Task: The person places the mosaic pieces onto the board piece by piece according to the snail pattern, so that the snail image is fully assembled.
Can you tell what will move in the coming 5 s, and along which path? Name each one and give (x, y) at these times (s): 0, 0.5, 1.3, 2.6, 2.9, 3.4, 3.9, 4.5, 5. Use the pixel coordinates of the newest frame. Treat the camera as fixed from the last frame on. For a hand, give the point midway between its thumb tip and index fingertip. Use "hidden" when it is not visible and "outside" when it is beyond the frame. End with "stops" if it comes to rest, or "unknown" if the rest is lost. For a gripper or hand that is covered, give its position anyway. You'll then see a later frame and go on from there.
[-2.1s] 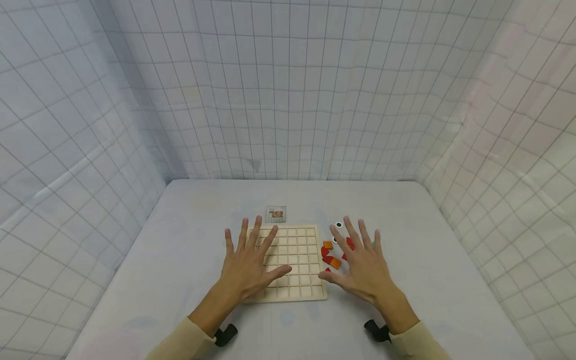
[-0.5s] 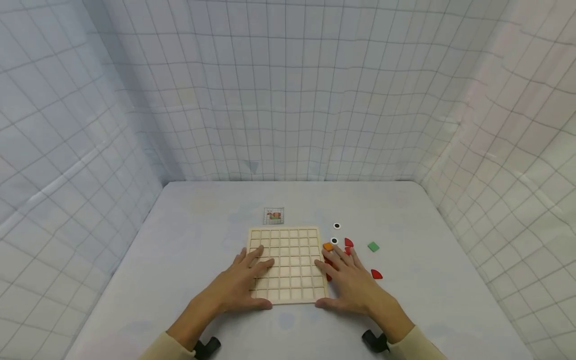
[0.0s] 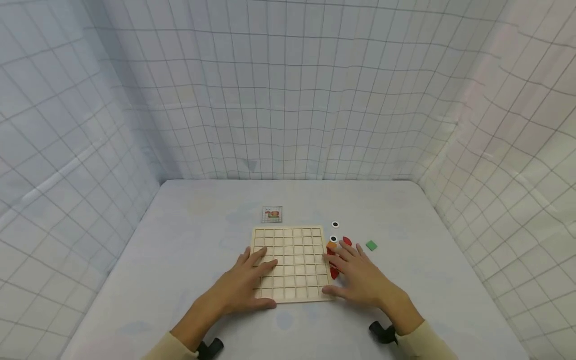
white eye tile with black dot: (333, 239) (333, 239) (336, 236) (273, 242) (270, 241) stops
left hand: (268, 281) (265, 282) (260, 283) stops
right hand: (315, 269) (322, 241) (326, 238) (265, 244) (261, 243) (260, 242) (286, 233) (325, 224) (325, 227)

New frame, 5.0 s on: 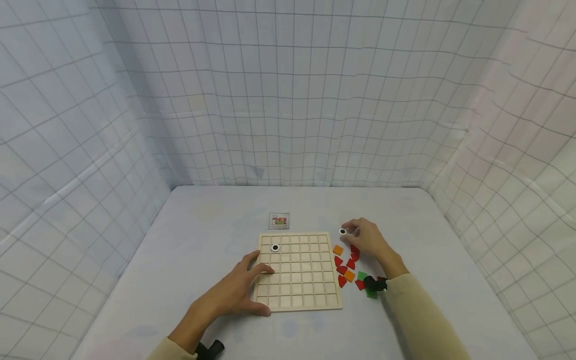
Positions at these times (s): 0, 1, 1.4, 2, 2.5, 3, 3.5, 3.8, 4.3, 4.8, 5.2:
white eye tile with black dot: (343, 231) (330, 236) (308, 243) (291, 247) (287, 247) stops
right hand: (333, 234) (319, 238) (297, 244) (281, 250) (278, 249) (275, 248) (276, 248) (283, 247) (306, 246) (330, 249) (339, 253)

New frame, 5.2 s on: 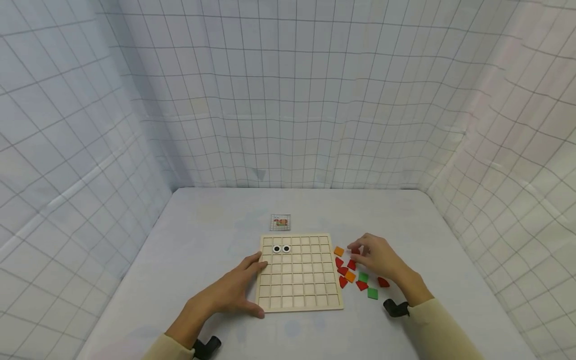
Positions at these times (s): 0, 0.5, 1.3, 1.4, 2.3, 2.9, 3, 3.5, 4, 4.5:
red quarter-circle tile: hidden (354, 249) (354, 249) (354, 248) (342, 243) (312, 245) (307, 246) (283, 255) (278, 257) (277, 259)
right hand: (340, 254) (345, 251) (343, 250) (343, 250) (331, 244) (303, 245) (298, 246) (275, 253) (269, 255) (267, 255)

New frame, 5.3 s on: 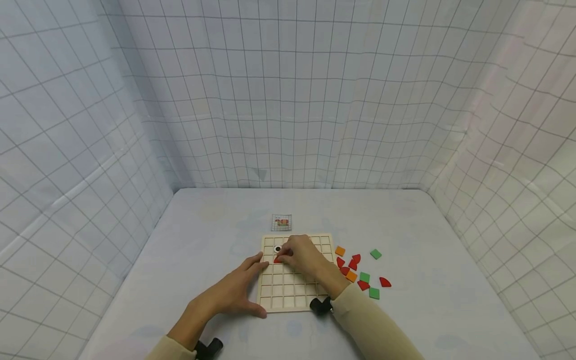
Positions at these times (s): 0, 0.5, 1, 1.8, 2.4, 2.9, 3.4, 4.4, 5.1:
red quarter-circle tile: (356, 258) (356, 258) (356, 258) (356, 258) (356, 258) (357, 256) (358, 255) (335, 250) (301, 256)
right hand: (268, 258) (270, 258) (285, 254) (332, 256) (343, 259) (345, 259) (346, 259) (327, 253) (292, 258)

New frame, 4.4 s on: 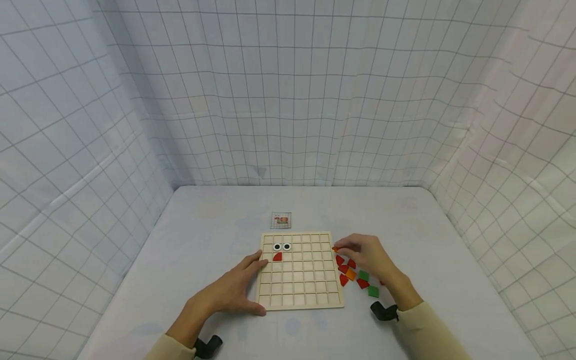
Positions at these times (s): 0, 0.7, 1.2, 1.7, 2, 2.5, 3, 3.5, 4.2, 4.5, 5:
red quarter-circle tile: (336, 248) (301, 254) (291, 256) (288, 257) stops
right hand: (327, 251) (292, 256) (281, 258) (278, 259) (278, 259) (277, 258) (283, 256) (302, 253) (344, 250) (361, 250) (367, 252)

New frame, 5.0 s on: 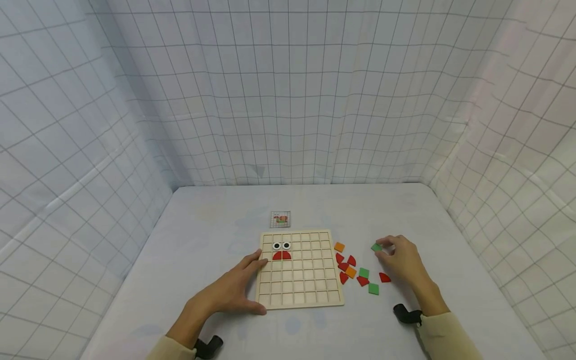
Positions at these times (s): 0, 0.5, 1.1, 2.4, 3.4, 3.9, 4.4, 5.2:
green square tile: (377, 247) (375, 247) (349, 248) (290, 266) stops
right hand: (367, 250) (365, 250) (340, 249) (281, 268) (276, 267) (287, 264) (313, 259) (327, 260)

